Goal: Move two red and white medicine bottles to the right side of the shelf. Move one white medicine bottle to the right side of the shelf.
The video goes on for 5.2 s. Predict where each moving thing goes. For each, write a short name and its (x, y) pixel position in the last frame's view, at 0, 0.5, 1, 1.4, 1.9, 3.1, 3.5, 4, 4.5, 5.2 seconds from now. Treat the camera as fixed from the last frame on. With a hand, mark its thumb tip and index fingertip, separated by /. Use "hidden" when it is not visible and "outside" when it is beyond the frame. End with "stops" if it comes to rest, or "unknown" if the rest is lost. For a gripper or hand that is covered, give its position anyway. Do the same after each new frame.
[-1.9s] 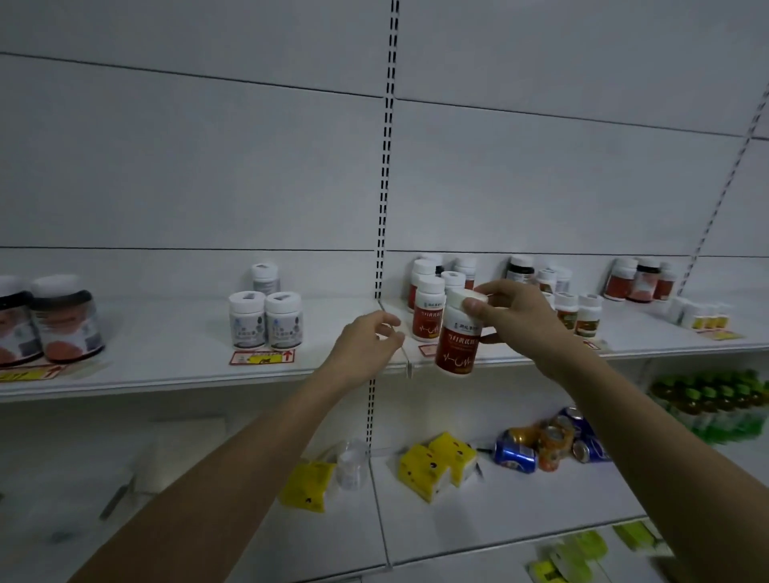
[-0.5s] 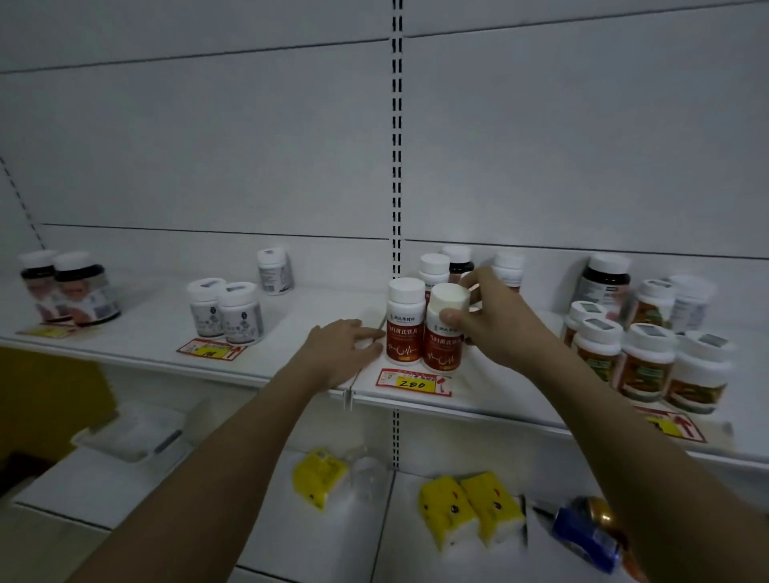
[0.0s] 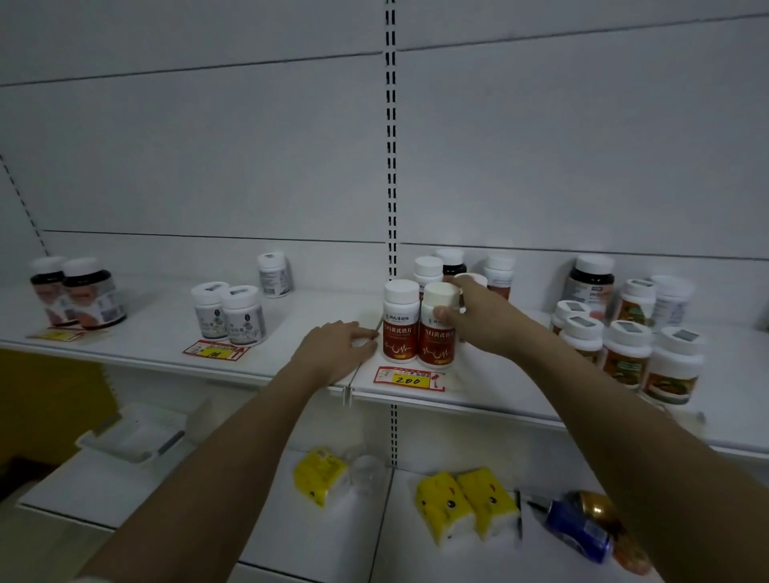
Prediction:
white medicine bottle: (274, 274) (274, 274) (274, 274) (274, 274) (266, 274) (256, 252) (238, 264) (233, 282) stops
left hand: (377, 339)/(377, 331) (277, 256)/(283, 251) (140, 237)/(156, 230) (206, 259)/(216, 248) (259, 283)/(267, 255) (237, 259)/(248, 245) (227, 305)/(231, 312) (228, 304)/(235, 300) (216, 281)/(225, 282) (369, 235)/(373, 233)
right hand: (434, 311)/(447, 280) (334, 217)/(342, 219) (226, 232)/(244, 241) (251, 253)/(265, 249) (258, 264)/(269, 252) (252, 228)/(259, 222) (224, 246)/(245, 239) (229, 278)/(238, 272) (250, 250)/(259, 253) (484, 205)/(486, 237)

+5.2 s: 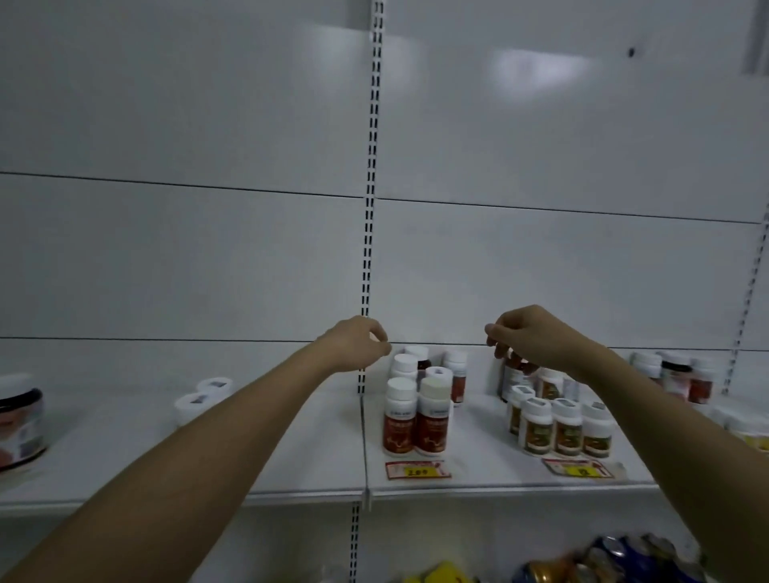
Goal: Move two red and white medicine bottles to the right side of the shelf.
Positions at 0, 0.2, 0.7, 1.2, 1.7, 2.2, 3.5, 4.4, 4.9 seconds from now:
red and white medicine bottle: (404, 368) (404, 368) (404, 368) (408, 374) (397, 338) (420, 350) (374, 370) (402, 383) (399, 393)
white medicine bottle: (439, 374) (439, 374) (439, 374) (438, 378) (450, 341) (501, 349) (460, 339) (427, 339) (404, 323)
left hand: (391, 344)/(386, 341) (400, 338)/(399, 337) (403, 363)/(402, 342) (416, 373)/(414, 353) (405, 326)/(395, 307) (434, 318)/(418, 308) (382, 351)/(376, 340) (399, 369)/(399, 364) (412, 333)/(395, 307)
right hand: (486, 324)/(488, 346) (505, 331)/(506, 346) (449, 376)/(445, 372) (430, 378)/(432, 362) (448, 326)/(447, 317) (501, 315)/(493, 323) (449, 308)/(453, 310) (417, 315)/(419, 316) (400, 291)/(397, 297)

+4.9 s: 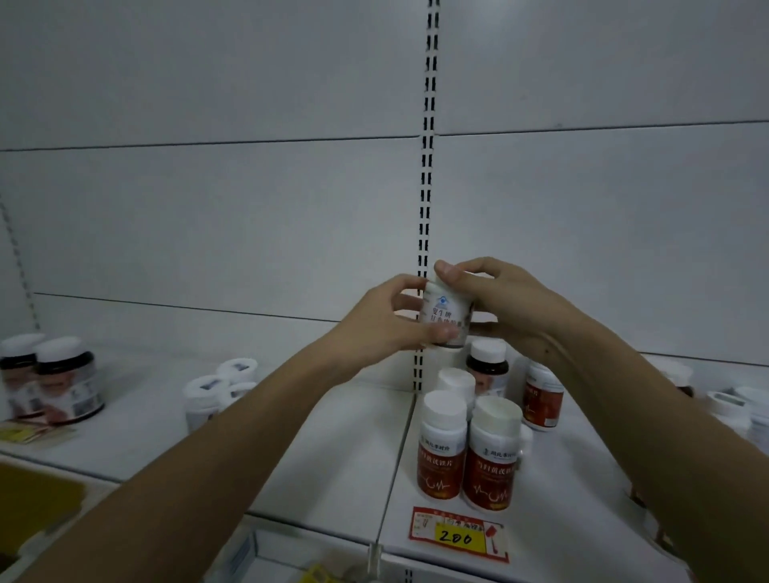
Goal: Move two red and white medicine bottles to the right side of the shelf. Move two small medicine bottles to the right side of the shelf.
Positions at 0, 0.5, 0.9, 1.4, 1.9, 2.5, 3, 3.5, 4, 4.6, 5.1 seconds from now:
white medicine bottle: (446, 314) (320, 344) (206, 362) (272, 361) (266, 376) (268, 382) stops
left hand: (453, 330)/(437, 289) (334, 378)/(314, 318) (207, 389)/(207, 322) (210, 401)/(221, 391) (210, 406)/(226, 388) (214, 408)/(230, 389) (213, 403)/(223, 390) (194, 318)/(212, 318) (397, 316)/(411, 315) (440, 388)/(466, 390) unknown
right hand: (435, 266)/(440, 275) (319, 315)/(327, 293) (207, 332)/(216, 313) (269, 345)/(277, 332) (269, 368)/(266, 365) (295, 351)/(285, 359) (287, 426)/(292, 431) (276, 398)/(292, 412) (486, 312)/(484, 324) (509, 402)/(510, 395) unknown

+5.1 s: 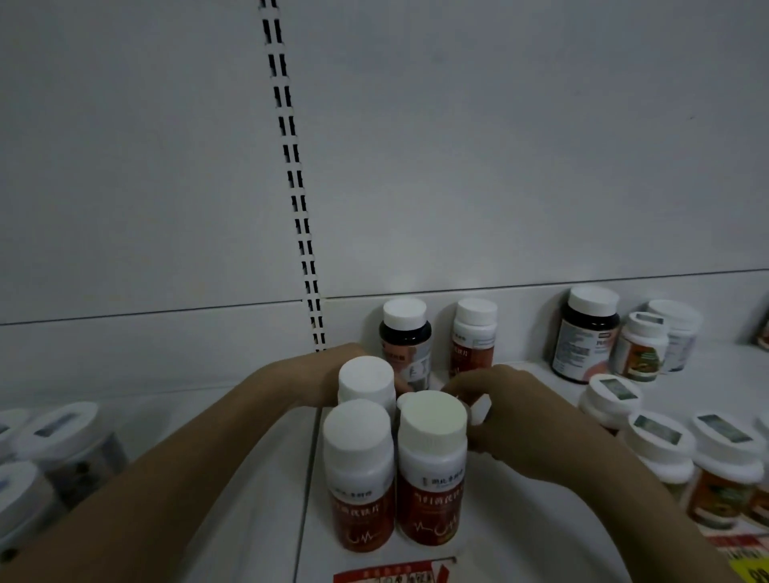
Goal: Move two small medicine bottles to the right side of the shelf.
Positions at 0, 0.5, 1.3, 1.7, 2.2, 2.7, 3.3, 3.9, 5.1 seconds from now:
small white bottle with yellow label: hidden (420, 388) (339, 150) (315, 131) hidden hidden outside outside outside
small white bottle with yellow label: hidden hidden (431, 146) (498, 164) hidden hidden hidden outside outside

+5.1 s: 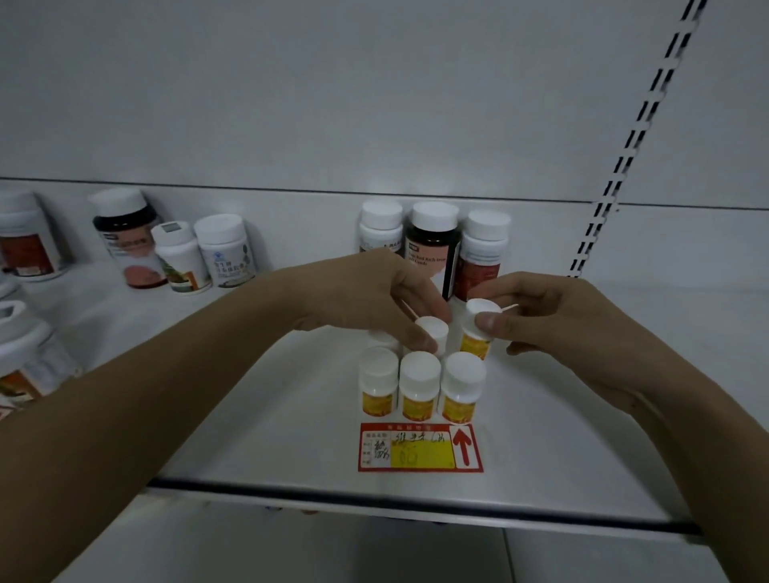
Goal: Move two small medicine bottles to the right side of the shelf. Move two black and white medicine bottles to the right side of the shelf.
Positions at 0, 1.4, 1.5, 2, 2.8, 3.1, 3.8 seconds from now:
red and white medicine bottle: (34, 240) (34, 240) (34, 240) (34, 240) (34, 239) (21, 237) outside
left hand: (433, 345)/(454, 319) (36, 129)/(67, 144) outside outside outside outside outside
right hand: (479, 319)/(469, 299) (77, 94)/(120, 163) outside/(13, 144) outside outside outside outside

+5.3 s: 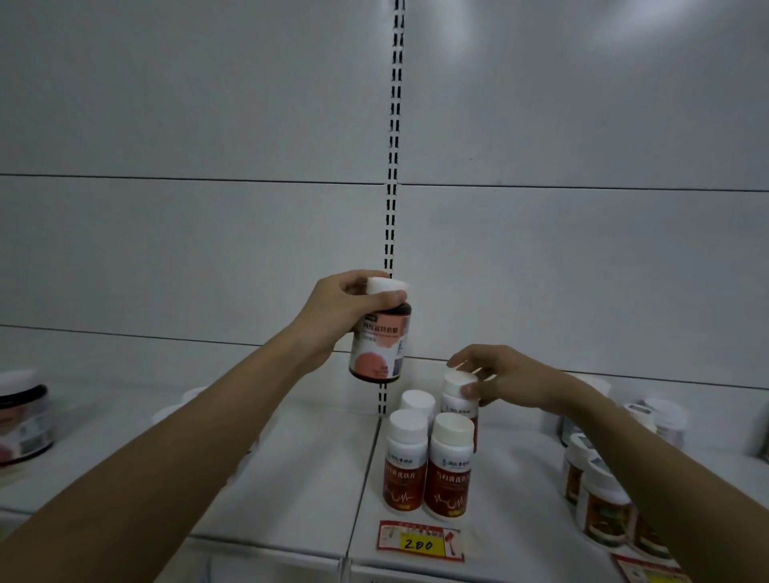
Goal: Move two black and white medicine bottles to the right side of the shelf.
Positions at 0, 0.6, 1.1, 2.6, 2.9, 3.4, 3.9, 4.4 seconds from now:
dark bottle with pink label: (380, 331) (377, 346) (217, 353) (39, 341) (24, 358) (1, 385) (12, 369) (12, 369)
left hand: (398, 295)/(393, 280) (393, 305)/(383, 295) (219, 343)/(207, 291) outside outside/(8, 403) outside/(3, 410) outside (91, 405)/(126, 407)
right hand: (462, 389)/(448, 367) (408, 353)/(402, 333) (213, 389)/(236, 345) (22, 312)/(54, 303) (0, 344)/(29, 333) outside/(10, 352) (10, 309)/(24, 326) (145, 441)/(118, 503)

